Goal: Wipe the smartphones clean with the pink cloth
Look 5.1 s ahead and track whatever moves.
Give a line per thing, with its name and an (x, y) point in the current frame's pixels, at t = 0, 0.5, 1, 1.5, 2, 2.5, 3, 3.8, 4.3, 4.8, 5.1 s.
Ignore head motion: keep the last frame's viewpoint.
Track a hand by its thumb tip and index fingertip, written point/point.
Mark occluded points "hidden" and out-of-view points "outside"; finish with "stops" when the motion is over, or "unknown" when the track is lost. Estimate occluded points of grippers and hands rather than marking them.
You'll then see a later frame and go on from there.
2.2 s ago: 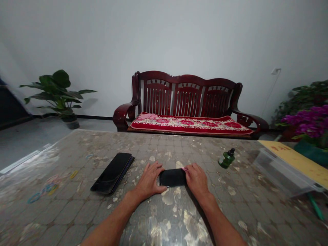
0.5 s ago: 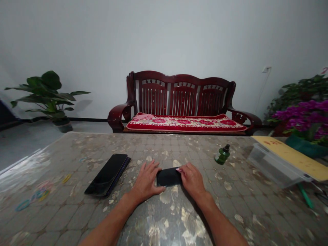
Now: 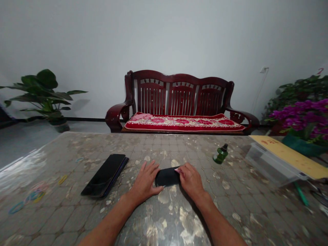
iridescent blue smartphone: (169, 176) (169, 176) (172, 170) (172, 168) (173, 165) (171, 165) (173, 166) (174, 170) (173, 171) stops
small pink cloth: (178, 170) (180, 169) (190, 164) (169, 166) (191, 159) (190, 161) (190, 160) (187, 163) (179, 169) (175, 168) (182, 166)
left hand: (160, 188)/(162, 171) (162, 186)/(163, 174) (162, 173)/(160, 174) (161, 172)/(161, 172) (158, 169)/(159, 169) (156, 170)/(158, 171) (161, 162)/(161, 167) (164, 180)/(167, 169) (165, 181)/(169, 169) (165, 184)/(166, 165) (165, 183)/(166, 166)
right hand: (181, 171)/(178, 173) (182, 171)/(178, 173) (189, 162)/(185, 160) (172, 169)/(167, 167) (189, 156)/(188, 159) (186, 159)/(185, 163) (190, 156)/(189, 156) (185, 161)/(183, 163) (181, 168)/(179, 171) (178, 169)/(174, 171) (183, 166)/(180, 167)

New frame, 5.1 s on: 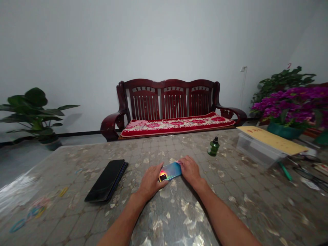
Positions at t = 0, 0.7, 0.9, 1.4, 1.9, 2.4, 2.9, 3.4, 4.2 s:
iridescent blue smartphone: (171, 171) (172, 170) (170, 171) (171, 172) (170, 171) (173, 168) (168, 167) (169, 162) (163, 182)
small pink cloth: (180, 163) (182, 161) (171, 166) (177, 165) (173, 172) (181, 157) (177, 155) (180, 155) (162, 166)
left hand: (165, 181)/(164, 164) (165, 181)/(165, 165) (165, 182)/(164, 164) (165, 181)/(164, 165) (165, 180)/(165, 165) (164, 175)/(165, 170) (157, 164)/(158, 169) (153, 149)/(156, 147) (153, 158)/(168, 157)
right hand: (181, 163)/(178, 164) (183, 160)/(180, 161) (172, 166)/(171, 168) (179, 165)/(176, 167) (178, 170)/(174, 171) (179, 157)/(178, 157) (177, 153)/(176, 154) (178, 153)/(178, 152) (164, 165)/(161, 166)

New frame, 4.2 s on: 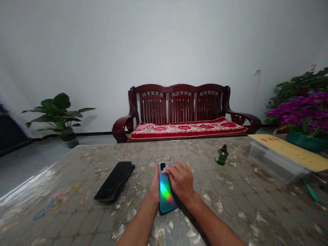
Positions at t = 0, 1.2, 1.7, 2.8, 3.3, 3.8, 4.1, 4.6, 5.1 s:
iridescent blue smartphone: (167, 188) (170, 193) (168, 190) (172, 192) (164, 178) (166, 176) (176, 171) (183, 174) (179, 180)
small pink cloth: (167, 171) (168, 169) (164, 174) (171, 165) (177, 171) (178, 171) (189, 162) (194, 163) (192, 164)
left hand: (158, 162)/(174, 162) (161, 164)/(173, 161) (159, 164)/(172, 160) (164, 165)/(173, 161) (149, 163)/(155, 157) (153, 166)/(156, 163) (161, 163)/(163, 165) (172, 167)/(172, 170) (172, 189)/(172, 176)
right hand: (169, 171)/(166, 171) (170, 170)/(165, 168) (167, 176)/(162, 175) (173, 167)/(169, 164) (174, 170)/(173, 170) (174, 169)/(173, 169) (189, 160)/(189, 160) (193, 160)/(193, 160) (189, 163)/(189, 163)

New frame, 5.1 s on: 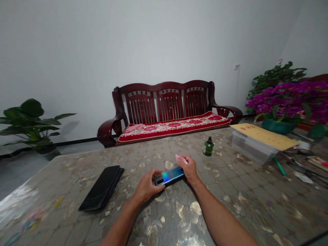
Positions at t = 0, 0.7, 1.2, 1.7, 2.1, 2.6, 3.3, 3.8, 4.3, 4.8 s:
small pink cloth: (180, 159) (179, 159) (178, 160) (178, 161) (178, 163) (177, 164) (177, 166) (168, 172) (172, 169) (171, 170)
left hand: (162, 186)/(162, 173) (166, 185)/(164, 174) (170, 186)/(165, 172) (170, 189)/(166, 174) (171, 190)/(166, 173) (171, 190)/(166, 173) (172, 191)/(166, 173) (168, 188)/(171, 180) (167, 192)/(172, 184) (166, 192)/(173, 183)
right hand: (178, 158)/(178, 159) (176, 159)/(177, 159) (175, 160)/(175, 160) (175, 161)/(174, 161) (173, 163)/(173, 163) (172, 164)/(171, 165) (178, 166)/(176, 168) (171, 171)/(169, 174) (173, 168)/(171, 171) (172, 168)/(170, 171)

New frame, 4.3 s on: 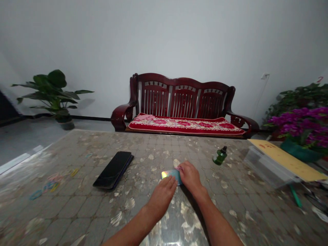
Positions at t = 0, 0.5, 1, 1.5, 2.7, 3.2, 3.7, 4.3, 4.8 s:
iridescent blue smartphone: (174, 177) (175, 177) (175, 177) (175, 177) (183, 170) (180, 168) (181, 170) (180, 175) (179, 177)
small pink cloth: (180, 168) (179, 169) (180, 169) (183, 169) (195, 163) (185, 162) (199, 160) (195, 163) (190, 164)
left hand: (172, 189)/(178, 183) (172, 189)/(179, 183) (172, 187)/(179, 182) (172, 186)/(178, 181) (171, 174)/(177, 172) (171, 172)/(174, 171) (173, 168)/(173, 169) (174, 186)/(176, 166) (172, 185)/(176, 169)
right hand: (181, 168)/(178, 170) (181, 168)/(177, 170) (182, 168)/(178, 170) (186, 169)/(182, 171) (194, 159)/(191, 162) (189, 166)/(183, 163) (198, 157)/(195, 158) (193, 159)/(191, 162) (191, 164)/(188, 164)

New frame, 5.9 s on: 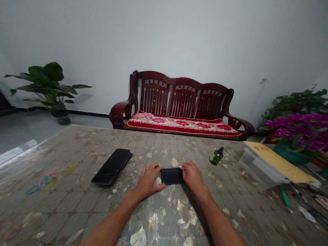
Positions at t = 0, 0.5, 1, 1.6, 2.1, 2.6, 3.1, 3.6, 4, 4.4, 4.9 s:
small pink cloth: (181, 167) (176, 168) (173, 167) (178, 168) (180, 168) (179, 167) (182, 167) (186, 168) (188, 172) (189, 174) (184, 173)
right hand: (185, 168)/(182, 170) (179, 169)/(175, 172) (176, 168)/(173, 171) (180, 168)/(176, 170) (182, 168)/(179, 170) (181, 168)/(178, 170) (185, 168)/(181, 170) (189, 168)/(185, 170) (190, 172)/(187, 175) (191, 174)/(188, 176) (186, 174)/(183, 177)

